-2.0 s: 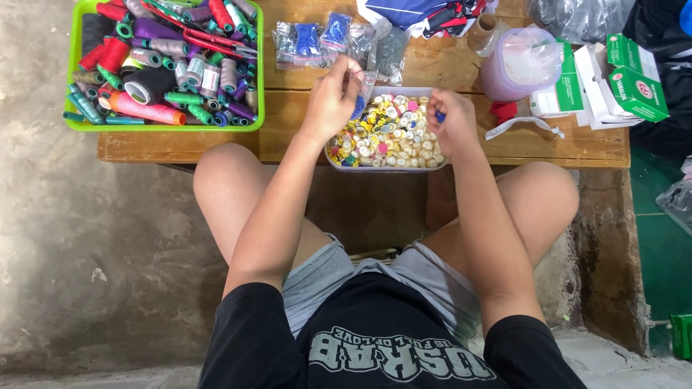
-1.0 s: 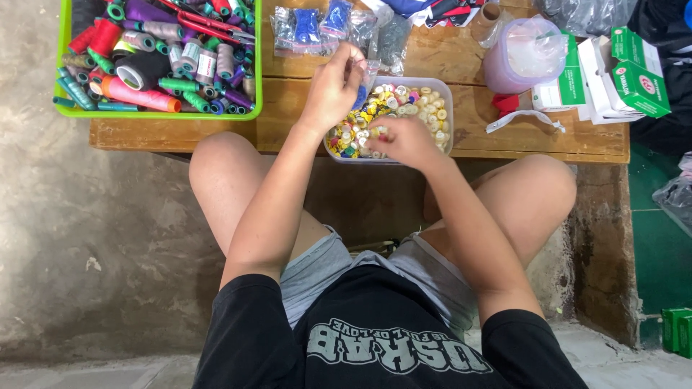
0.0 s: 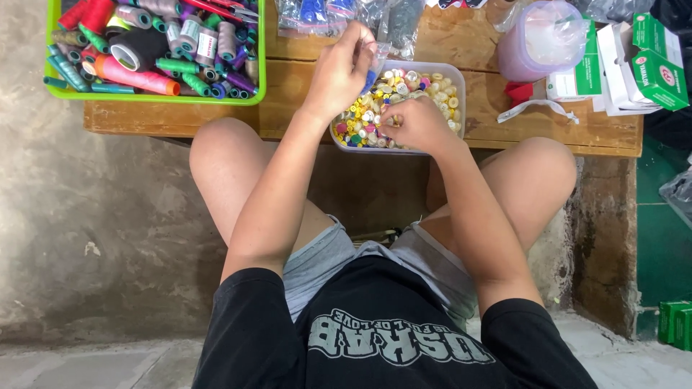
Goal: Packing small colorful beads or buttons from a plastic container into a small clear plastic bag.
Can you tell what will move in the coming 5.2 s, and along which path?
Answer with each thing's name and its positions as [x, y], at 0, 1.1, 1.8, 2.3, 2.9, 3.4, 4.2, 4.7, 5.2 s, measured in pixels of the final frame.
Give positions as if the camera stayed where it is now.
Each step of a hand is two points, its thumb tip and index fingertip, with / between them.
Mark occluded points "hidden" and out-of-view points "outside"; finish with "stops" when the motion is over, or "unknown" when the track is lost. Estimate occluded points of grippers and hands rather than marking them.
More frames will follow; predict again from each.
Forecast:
small clear plastic bag of blue buttons: [373, 68] [392, 82] [412, 97] [409, 91] [398, 91] [405, 94] [385, 70] [387, 72] [394, 80]
few small blue buttons: hidden [431, 69] [446, 80] [426, 80] [458, 73] hidden hidden hidden hidden
left hand: [371, 47]/[369, 51] [402, 92]/[390, 71] [418, 115]/[421, 74] [419, 104]/[403, 37] [418, 93]/[406, 99] [422, 102]/[408, 41] [402, 65]/[385, 9] [407, 77]/[394, 18] [413, 89]/[404, 32]
right hand: [380, 127]/[380, 126] [435, 67]/[432, 69] [449, 81]/[448, 54] [429, 84]/[423, 50] [462, 78]/[460, 53] [439, 77]/[432, 47] [388, 132]/[385, 135] [403, 101]/[398, 102] [434, 78]/[427, 69]

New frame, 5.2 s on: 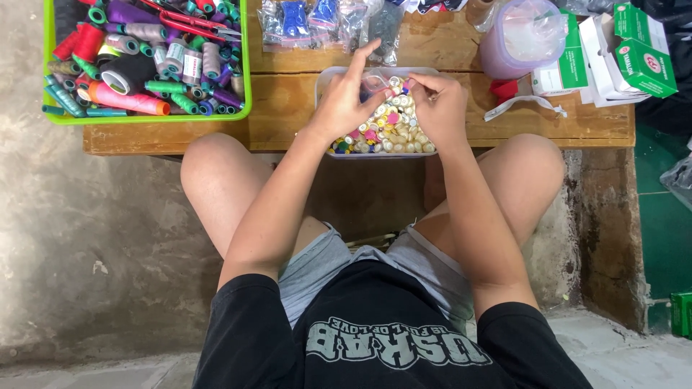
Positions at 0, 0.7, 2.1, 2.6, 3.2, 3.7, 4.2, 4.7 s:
small blue button: hidden hidden hidden [381, 122] [405, 82] [398, 80] [383, 92] hidden
left hand: [391, 94]/[378, 40] [385, 90]/[379, 40] [384, 79]/[366, 34] [384, 79]/[367, 35] [386, 89]/[376, 41] [385, 103]/[390, 57] [384, 105]/[392, 59] [370, 71]/[365, 35]
right hand: [413, 82]/[405, 74] [403, 84]/[398, 89] [401, 97]/[392, 99] [387, 126]/[386, 126] [407, 85]/[406, 84] [393, 84]/[395, 84] [383, 91]/[375, 84] [392, 89]/[386, 89]

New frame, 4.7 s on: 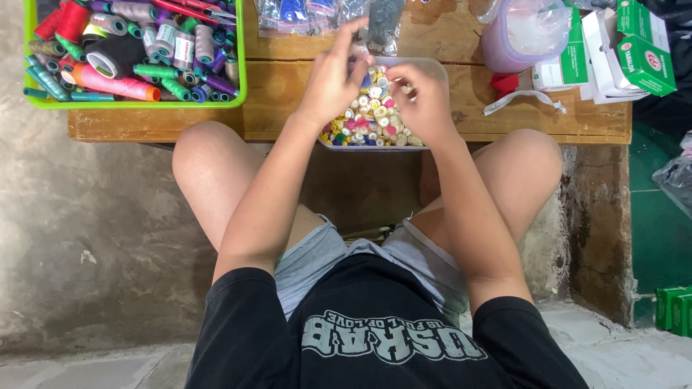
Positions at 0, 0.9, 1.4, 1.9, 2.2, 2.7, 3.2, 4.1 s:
small clear plastic bag of blue buttons: [360, 68] [347, 65] [347, 65] [347, 67] stops
left hand: [370, 59]/[366, 22] [364, 47]/[345, 60] [363, 47]/[345, 59] [365, 49]/[345, 62] stops
right hand: [393, 79]/[387, 79] [364, 101]/[371, 109] [372, 100]/[369, 105] [381, 91]/[372, 89] [371, 102]/[357, 94] [366, 97]/[366, 91] [372, 90]/[382, 94] [385, 79]/[384, 74]

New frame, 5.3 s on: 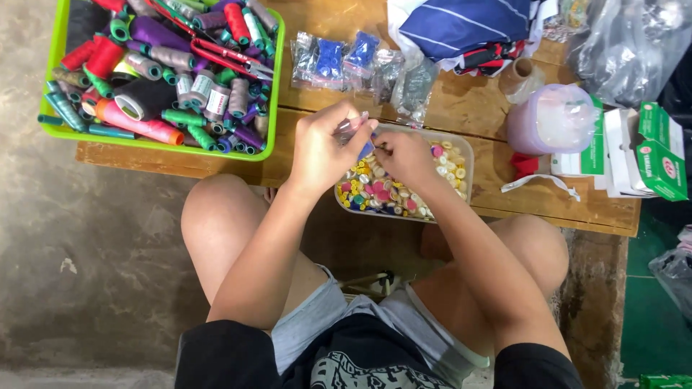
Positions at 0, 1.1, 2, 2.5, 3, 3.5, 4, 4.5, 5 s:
right hand: [377, 154]/[373, 147] [390, 142]/[393, 134] [381, 145]/[383, 149] [377, 156]/[375, 159] [381, 153]/[376, 150] [382, 157]/[378, 161] [381, 155]/[382, 149] [385, 153]/[390, 153] [379, 160]/[383, 155]

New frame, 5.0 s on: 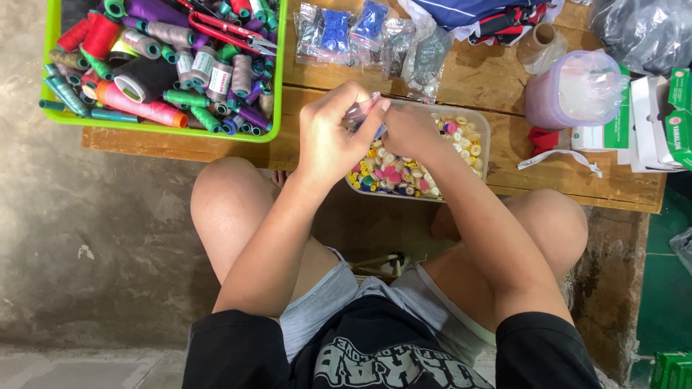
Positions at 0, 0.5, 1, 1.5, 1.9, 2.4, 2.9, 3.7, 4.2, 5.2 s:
small clear plastic bag of blue buttons: [365, 117] [367, 116] [366, 114] [363, 118] [365, 118] [371, 120] [371, 120] [372, 115] [391, 127] [405, 129]
few small blue buttons: hidden hidden hidden hidden [404, 115] hidden hidden [414, 126] [448, 104] [444, 114]
left hand: [381, 99]/[366, 118] [380, 97]/[367, 115] [382, 97]/[368, 118] [380, 100]/[366, 119] [381, 99]/[365, 120] [386, 102]/[373, 121] [386, 102]/[370, 122] [387, 99]/[372, 115] [395, 137]/[412, 121] [403, 141]/[410, 106]
right hand: [385, 135]/[389, 130] [383, 142]/[363, 127] [385, 130]/[391, 148] [377, 133]/[382, 136] [399, 107]/[399, 106] [400, 120]/[397, 120] [392, 138]/[384, 132] [415, 116]/[403, 116] [442, 97]/[431, 82] [432, 118]/[420, 98]

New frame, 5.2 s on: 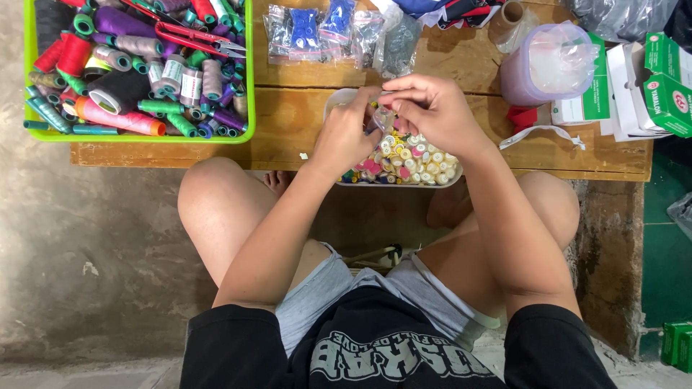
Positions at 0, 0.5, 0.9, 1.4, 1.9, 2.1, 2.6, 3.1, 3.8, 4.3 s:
small clear plastic bag of blue buttons: [377, 120] [379, 120] [379, 116] [409, 146] [376, 121] [390, 120] [383, 114] [389, 115] [378, 110] [377, 109]
few small blue buttons: [410, 100] [408, 105] [418, 100] [433, 91] [453, 79] [415, 90] hidden hidden hidden hidden
left hand: [376, 132]/[379, 97] [380, 130]/[376, 86] [384, 129]/[377, 85] [420, 152]/[419, 114] [392, 116]/[401, 106] [401, 122]/[411, 99] [390, 118]/[402, 87] [396, 119]/[403, 81] [395, 116]/[392, 74] [389, 116]/[391, 76]
right hand: [398, 106]/[384, 87] [412, 94]/[387, 89] [415, 118]/[379, 95] [457, 67]/[440, 42] [456, 82]/[473, 48] [416, 89]/[421, 64] [437, 122]/[388, 90] [434, 85]/[425, 70] [482, 115]/[489, 94] [425, 101]/[423, 64]

